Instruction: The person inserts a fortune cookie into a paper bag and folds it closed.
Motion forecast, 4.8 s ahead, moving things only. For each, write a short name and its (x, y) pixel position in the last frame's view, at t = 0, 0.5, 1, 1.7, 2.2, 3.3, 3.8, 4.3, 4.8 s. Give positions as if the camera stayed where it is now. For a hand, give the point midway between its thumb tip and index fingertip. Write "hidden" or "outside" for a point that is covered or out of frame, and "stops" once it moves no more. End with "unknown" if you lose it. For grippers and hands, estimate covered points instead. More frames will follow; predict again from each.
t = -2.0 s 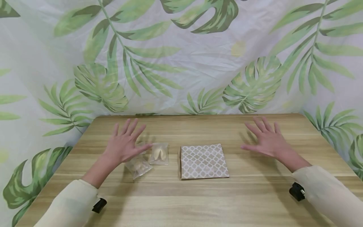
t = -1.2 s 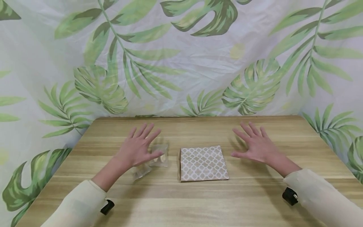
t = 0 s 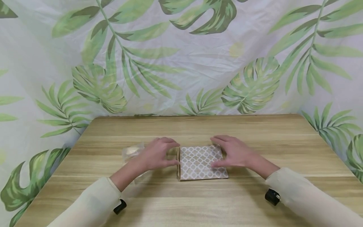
left hand: (173, 153) (174, 158) (172, 160) (171, 163) (176, 161) (178, 159) (179, 158) (179, 158) (179, 154)
right hand: (205, 150) (194, 157) (191, 161) stops

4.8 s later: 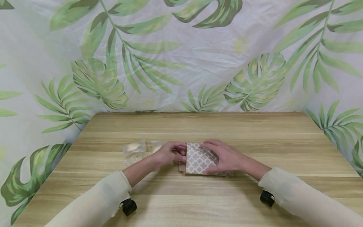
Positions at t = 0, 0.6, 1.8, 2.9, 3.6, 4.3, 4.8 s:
left hand: (181, 152) (180, 148) (181, 147) (179, 163) (177, 157) (168, 149) (157, 146)

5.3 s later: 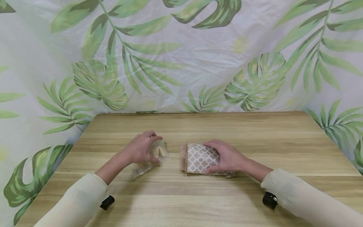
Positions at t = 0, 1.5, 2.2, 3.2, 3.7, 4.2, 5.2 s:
wrapped fortune cookie: (160, 151) (162, 150) (166, 152) (174, 155) (175, 156) (178, 157) (183, 157)
left hand: (155, 150) (155, 147) (160, 149) (167, 154) (168, 155) (171, 154) (178, 156)

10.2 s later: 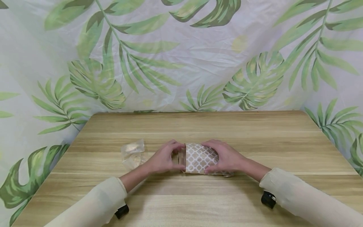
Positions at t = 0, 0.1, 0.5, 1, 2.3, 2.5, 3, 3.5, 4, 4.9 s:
left hand: (180, 157) (180, 156) (180, 156) (180, 156) (165, 151) (160, 149) (146, 145) (135, 145) (131, 143) (123, 142)

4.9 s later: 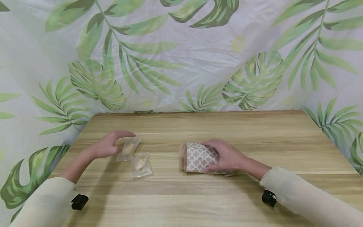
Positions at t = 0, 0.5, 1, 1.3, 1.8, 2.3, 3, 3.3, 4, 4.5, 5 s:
wrapped fortune cookie: (129, 149) (128, 149) (128, 148) (129, 146) (132, 143) (139, 142) (148, 143) (150, 144) (160, 147) (166, 150) (173, 154)
left hand: (123, 142) (125, 150) (125, 150) (125, 148) (128, 144) (135, 143) (144, 144) (146, 145) (155, 148) (161, 150) (167, 153)

